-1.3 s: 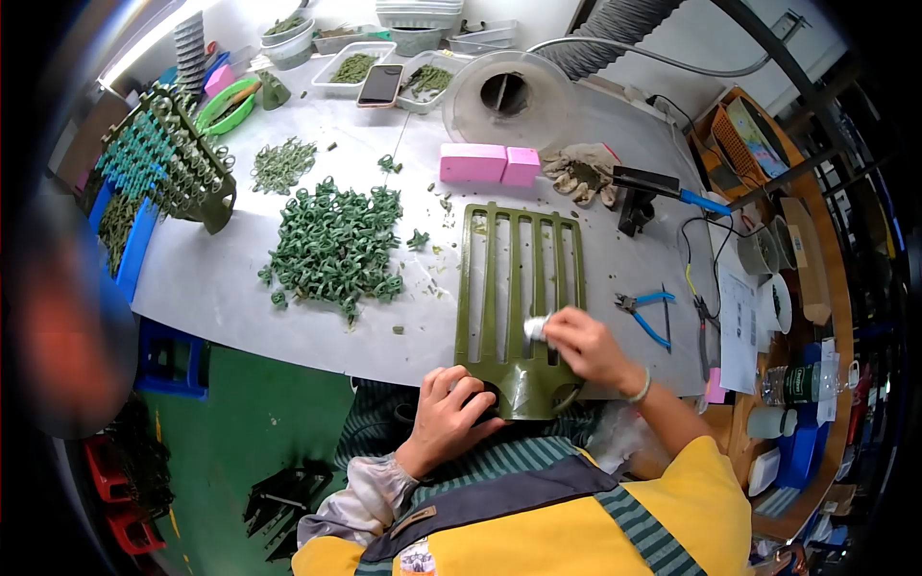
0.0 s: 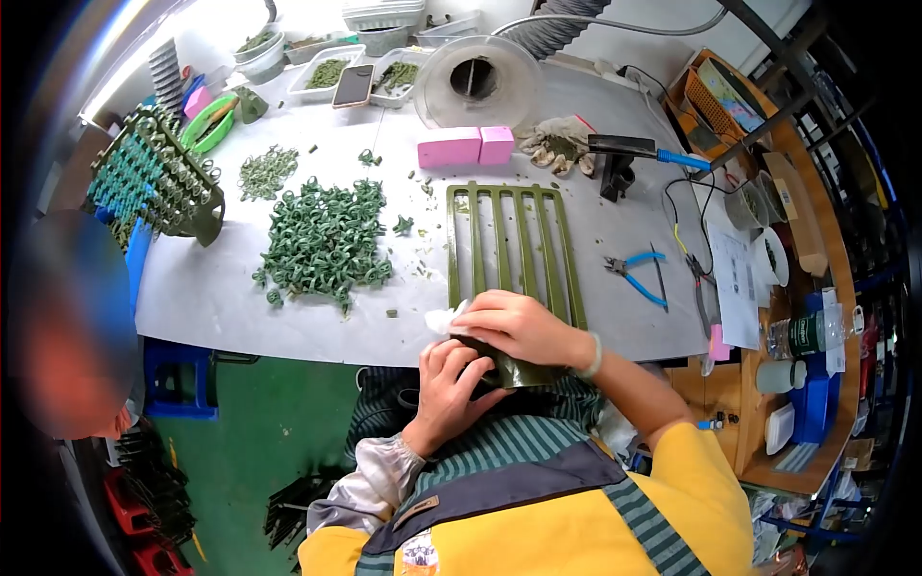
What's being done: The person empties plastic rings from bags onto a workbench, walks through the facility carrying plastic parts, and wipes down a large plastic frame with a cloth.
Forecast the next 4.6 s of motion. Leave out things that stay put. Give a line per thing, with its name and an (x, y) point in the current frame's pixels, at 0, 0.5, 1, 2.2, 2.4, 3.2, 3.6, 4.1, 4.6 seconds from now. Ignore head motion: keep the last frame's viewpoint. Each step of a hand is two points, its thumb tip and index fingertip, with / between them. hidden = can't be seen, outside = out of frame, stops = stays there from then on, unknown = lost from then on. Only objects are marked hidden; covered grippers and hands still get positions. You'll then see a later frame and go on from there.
large olive-green slatted plastic frame: (513, 282) (511, 280) (521, 285) (487, 270) (485, 269) (512, 275) (520, 279) (516, 286) (424, 260)
small white cloth: (445, 318) (482, 373) hidden hidden (507, 195) (540, 207) (507, 216) (572, 227) hidden
left hand: (502, 389)/(488, 367) (504, 388)/(482, 354) (569, 352)/(583, 308) (496, 391)/(492, 361) (495, 390)/(487, 367) (468, 336)/(465, 319) (470, 333)/(469, 315) (457, 339)/(463, 318) (352, 351)/(352, 319)
right hand: (484, 333)/(466, 323) (510, 373)/(501, 371) (579, 340)/(575, 332) (518, 251)/(520, 245) (510, 197)/(515, 193) (543, 212)/(546, 210) (516, 215)/(519, 212) (571, 237)/(565, 234) (494, 251)/(497, 249)

